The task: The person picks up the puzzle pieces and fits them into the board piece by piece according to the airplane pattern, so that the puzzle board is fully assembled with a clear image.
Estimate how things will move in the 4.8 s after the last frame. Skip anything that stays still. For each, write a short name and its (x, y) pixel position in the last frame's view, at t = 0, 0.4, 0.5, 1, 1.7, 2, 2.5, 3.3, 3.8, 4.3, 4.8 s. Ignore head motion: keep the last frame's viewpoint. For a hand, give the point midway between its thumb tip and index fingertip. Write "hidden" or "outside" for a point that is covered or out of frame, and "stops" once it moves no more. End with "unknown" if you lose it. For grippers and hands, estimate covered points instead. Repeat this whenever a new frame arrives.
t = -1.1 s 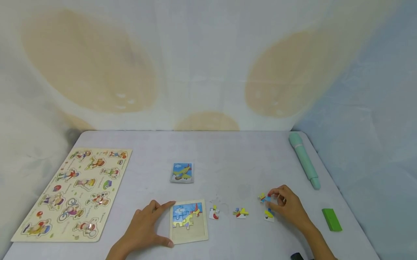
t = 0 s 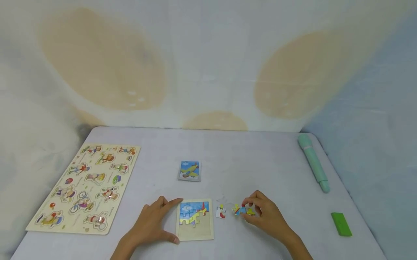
blue and yellow jigsaw piece: (240, 210) (226, 213) (224, 213) (213, 216) (204, 217) stops
right hand: (243, 212) (231, 214) (228, 214) (215, 218) (207, 219) (206, 217) (207, 225) (213, 220) (222, 211) stops

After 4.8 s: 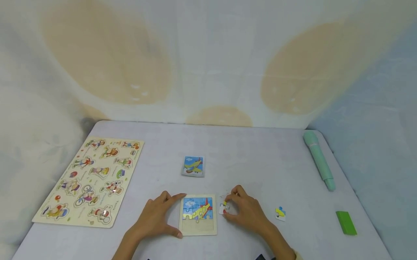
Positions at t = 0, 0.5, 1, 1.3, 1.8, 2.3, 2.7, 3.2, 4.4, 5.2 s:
white jigsaw piece with red patch: (223, 207) (224, 207) (216, 213) (207, 219) (195, 223) (188, 224) stops
right hand: (225, 208) (225, 208) (218, 214) (208, 219) (197, 222) (189, 222) (187, 222) (186, 231) (209, 220) (249, 212)

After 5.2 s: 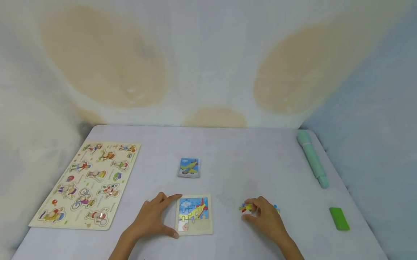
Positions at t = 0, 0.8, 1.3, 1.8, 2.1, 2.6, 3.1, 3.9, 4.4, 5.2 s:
yellow and red jigsaw piece: (247, 208) (246, 208) (246, 210) (225, 217) (208, 219) (193, 223) stops
right hand: (244, 210) (248, 211) (248, 213) (228, 219) (210, 221) (196, 223) (195, 223) (192, 241) (190, 240) (250, 214)

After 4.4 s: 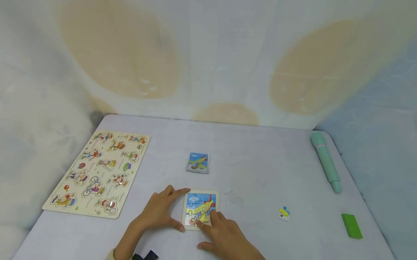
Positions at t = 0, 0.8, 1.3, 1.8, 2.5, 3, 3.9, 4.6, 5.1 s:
white and yellow jigsaw piece with blue tab: (285, 213) (285, 213) (285, 213) (284, 213) (285, 215) (280, 217) (251, 218) (226, 219) (211, 220)
right hand: (197, 236) (259, 215) (284, 213) (284, 213) (285, 216) (280, 218) (252, 220) (227, 220) (213, 221)

